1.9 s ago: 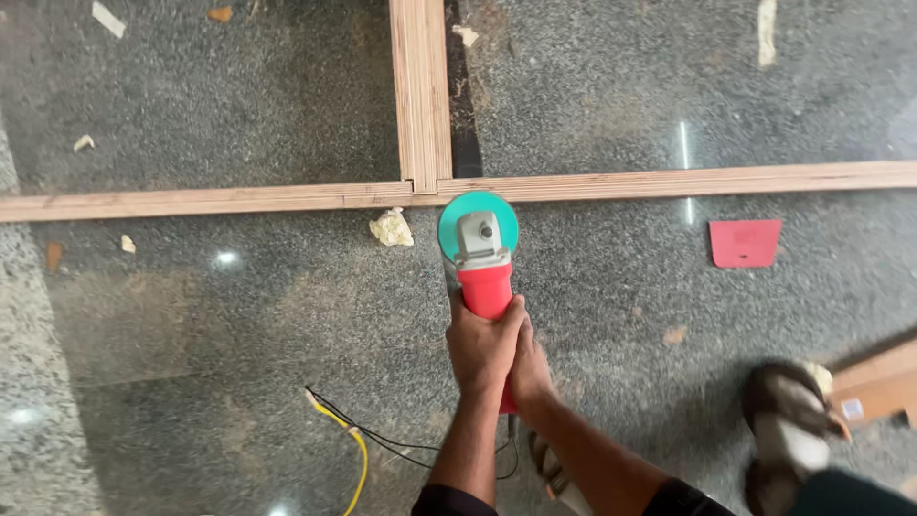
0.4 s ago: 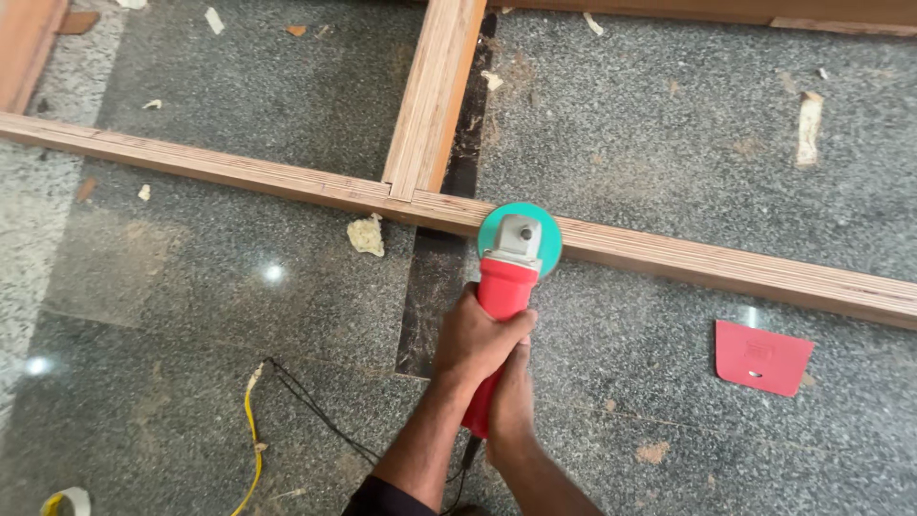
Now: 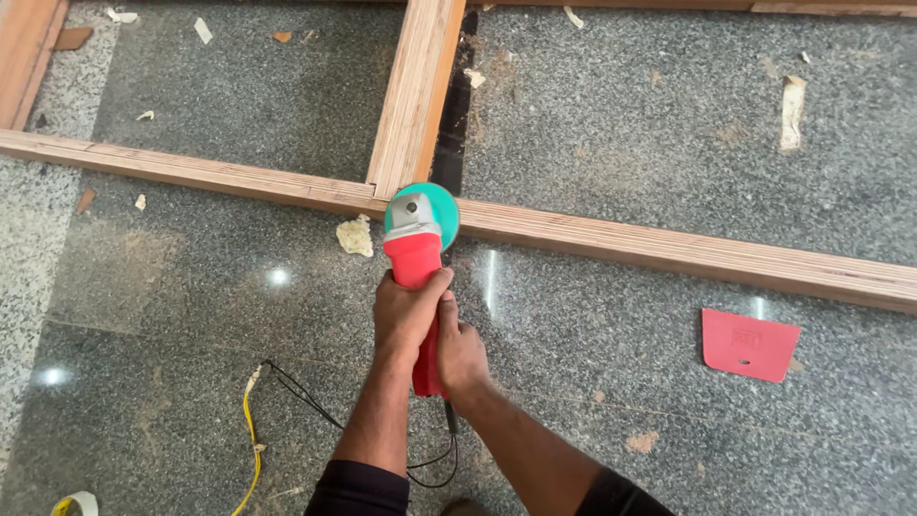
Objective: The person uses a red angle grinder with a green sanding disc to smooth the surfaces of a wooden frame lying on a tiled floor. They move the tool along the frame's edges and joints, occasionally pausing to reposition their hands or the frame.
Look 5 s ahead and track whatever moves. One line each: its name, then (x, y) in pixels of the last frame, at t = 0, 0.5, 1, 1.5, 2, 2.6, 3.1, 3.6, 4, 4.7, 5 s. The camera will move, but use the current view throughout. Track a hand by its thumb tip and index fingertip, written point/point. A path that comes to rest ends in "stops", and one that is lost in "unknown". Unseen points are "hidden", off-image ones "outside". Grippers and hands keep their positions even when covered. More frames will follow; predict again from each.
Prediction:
red angle grinder with green disc: (414, 255) (495, 277) (484, 269) (521, 277) (431, 259) (563, 290) (565, 291) (647, 306) (579, 286) (566, 285) (573, 288)
left hand: (447, 269)/(429, 271) (528, 300)/(496, 294) (517, 291)/(494, 286) (550, 306)/(517, 294) (465, 273)/(445, 274) (608, 314)/(563, 306) (615, 314)/(575, 306) (704, 336)/(646, 322) (628, 315)/(598, 309) (612, 311)/(585, 302) (619, 318)/(590, 310)
right hand: (452, 295)/(428, 335) (530, 330)/(486, 364) (520, 320)/(478, 353) (552, 335)/(513, 349) (470, 299)/(452, 339) (600, 349)/(554, 367) (603, 348)/(554, 381) (682, 369)/(619, 377) (621, 340)/(579, 389) (608, 338)/(563, 381) (618, 342)/(569, 375)

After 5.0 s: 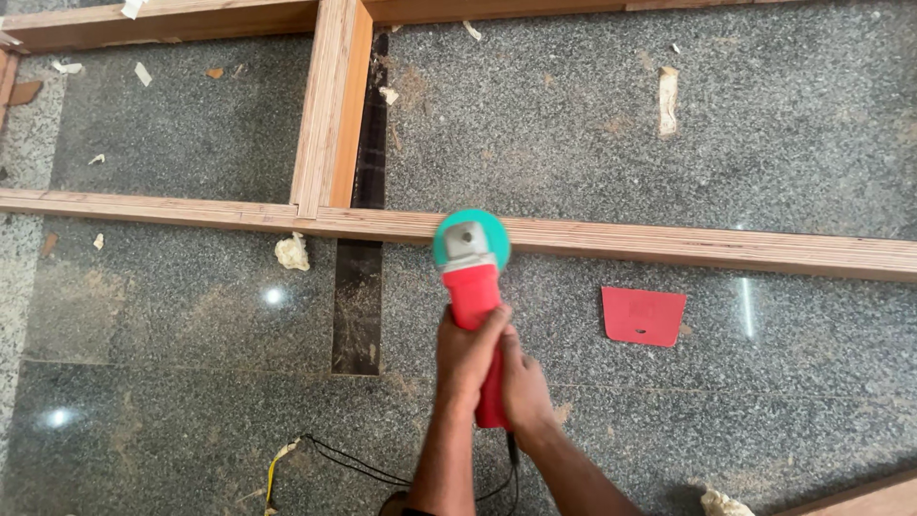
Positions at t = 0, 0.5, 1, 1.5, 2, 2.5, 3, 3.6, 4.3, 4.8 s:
red angle grinder with green disc: (471, 285) (465, 283) (518, 295) (546, 293) (625, 304) (549, 294) (528, 296) (637, 307) (621, 303) (551, 289)
left hand: (504, 309)/(487, 303) (498, 304)/(482, 299) (549, 320)/(522, 314) (586, 318)/(554, 312) (658, 338)/(613, 316) (589, 323)/(557, 312) (565, 319)/(539, 313) (676, 343)/(631, 319) (659, 340)/(618, 321) (587, 318)/(557, 308)
right hand: (514, 330)/(482, 364) (509, 329)/(476, 365) (558, 347)/(521, 373) (592, 342)/(551, 369) (657, 366)/(612, 362) (596, 345)/(554, 359) (569, 343)/(526, 368) (667, 369)/(617, 366) (656, 364)/(611, 363) (591, 345)/(547, 357)

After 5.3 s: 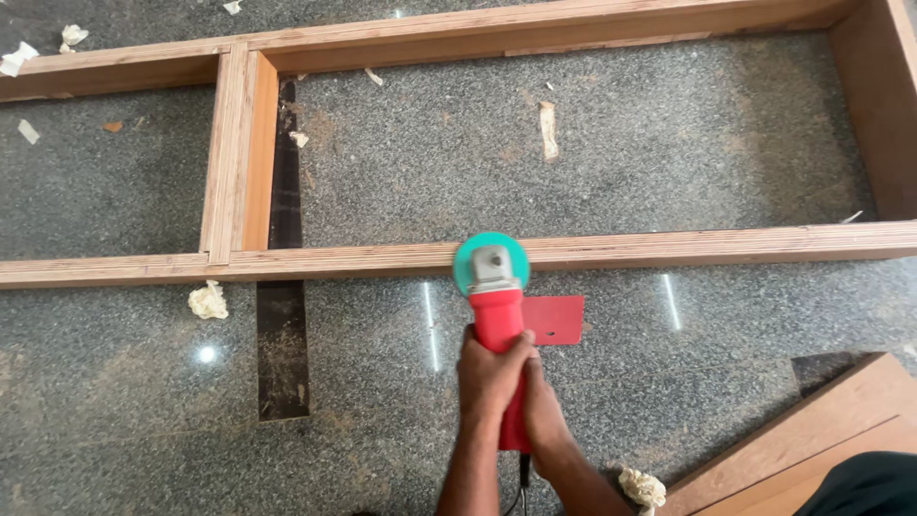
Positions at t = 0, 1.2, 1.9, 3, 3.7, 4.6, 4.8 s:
red angle grinder with green disc: (497, 311) (525, 309) (495, 282) (531, 270) (808, 291) outside outside
stack of flat wooden boards: (798, 441) (798, 441) (866, 448) outside stops
left hand: (528, 335)/(498, 328) (564, 333)/(534, 323) (523, 300)/(507, 292) (580, 290)/(554, 261) (860, 315)/(792, 278) outside outside
right hand: (537, 359)/(502, 380) (550, 364)/(537, 371) (903, 383)/outside (839, 325)/outside (827, 333)/outside outside/(886, 393) outside/(898, 386)

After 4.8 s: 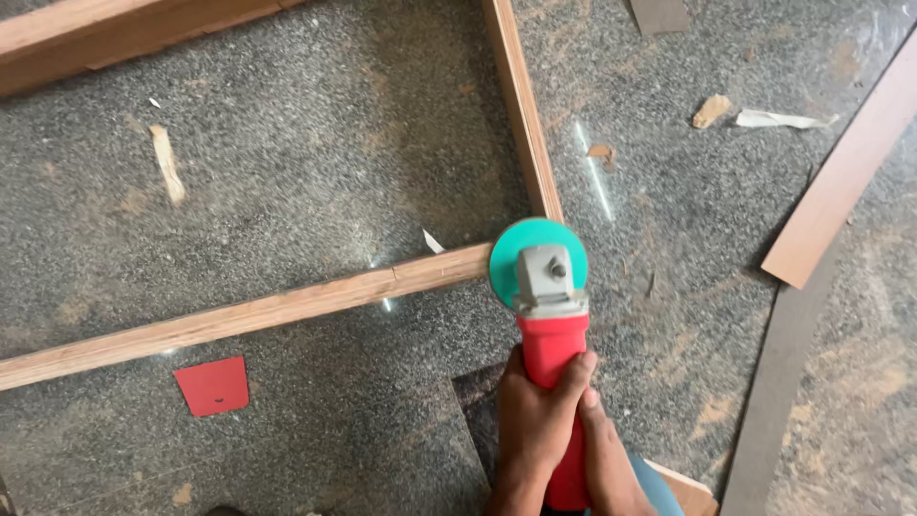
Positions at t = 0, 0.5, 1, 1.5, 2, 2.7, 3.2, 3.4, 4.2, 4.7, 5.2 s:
red angle grinder with green disc: (553, 335) (563, 338) (537, 338) (501, 340) (412, 364) (486, 353) (551, 331) (550, 326) (375, 362) (429, 352) (328, 371)
left hand: (586, 355)/(565, 348) (593, 359)/(565, 350) (566, 362)/(543, 351) (520, 362)/(503, 355) (428, 377)/(425, 372) (496, 377)/(481, 364) (567, 363)/(536, 353) (564, 358)/(531, 353) (380, 385)/(383, 373) (424, 386)/(415, 373) (322, 397)/(329, 389)
right hand: (591, 393)/(560, 386) (594, 400)/(558, 390) (576, 400)/(543, 397) (544, 398)/(517, 394) (459, 411)/(437, 428) (526, 406)/(498, 402) (590, 395)/(558, 389) (586, 393)/(554, 386) (424, 406)/(410, 412) (472, 407)/(451, 402) (373, 417)/(365, 421)

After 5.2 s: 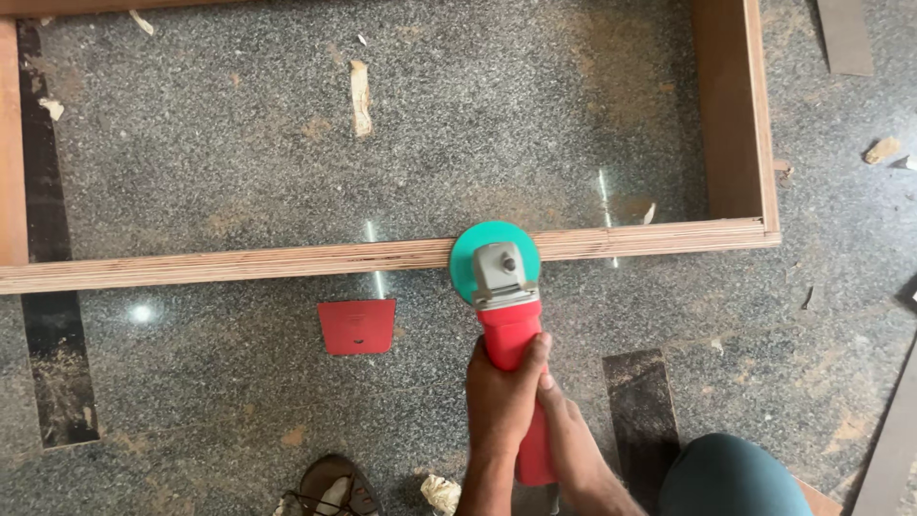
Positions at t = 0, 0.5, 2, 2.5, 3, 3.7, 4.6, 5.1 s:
red angle grinder with green disc: (512, 322) (560, 317) (489, 319) (348, 314) (263, 327) (210, 326) (327, 329) (311, 333)
left hand: (545, 338)/(527, 337) (581, 342)/(547, 338) (501, 347)/(482, 344) (361, 329)/(367, 331) (281, 333)/(298, 342) (228, 335)/(254, 343) (338, 346)/(345, 346) (334, 345)/(346, 354)
right hand: (548, 376)/(514, 386) (588, 381)/(553, 374) (525, 382)/(498, 375) (393, 361)/(376, 399) (308, 368)/(321, 401) (263, 370)/(287, 404) (364, 385)/(345, 412) (357, 382)/(340, 406)

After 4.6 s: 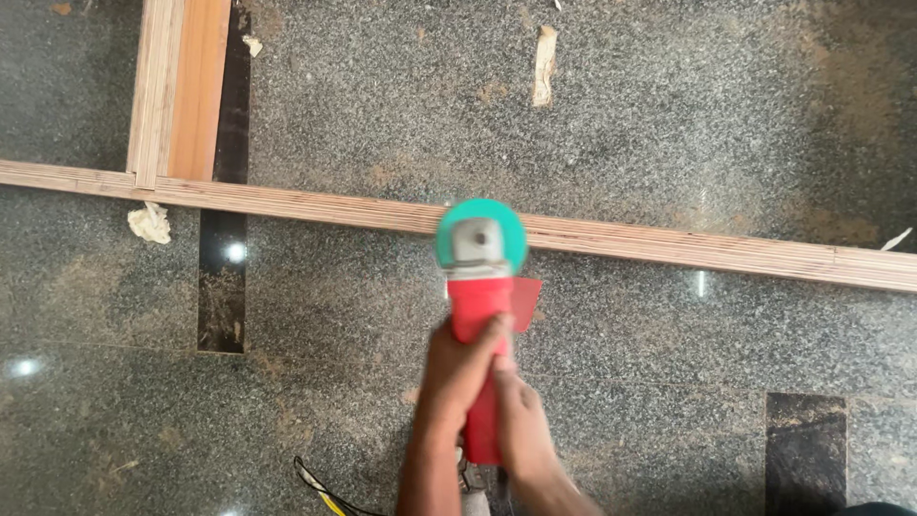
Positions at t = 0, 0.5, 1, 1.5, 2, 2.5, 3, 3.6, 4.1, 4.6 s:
red angle grinder with green disc: (480, 298) (468, 299) (552, 312) (595, 318) (558, 310) (602, 317) (712, 339) (693, 332) (708, 334) (823, 354)
left hand: (502, 317)/(499, 319) (501, 315)/(501, 327) (588, 334)/(574, 329) (630, 348)/(609, 341) (596, 328)/(583, 329) (652, 339)/(628, 334) (771, 371)/(722, 360) (759, 360)/(720, 357) (787, 360)/(754, 356) outside/(850, 377)
right hand: (507, 363)/(475, 384) (506, 358)/(476, 378) (576, 381)/(537, 387) (616, 389)/(576, 390) (593, 375)/(553, 396) (634, 384)/(593, 394) (734, 414)/(684, 395) (725, 404)/(671, 401) (748, 410)/(688, 411) (842, 426)/(768, 419)

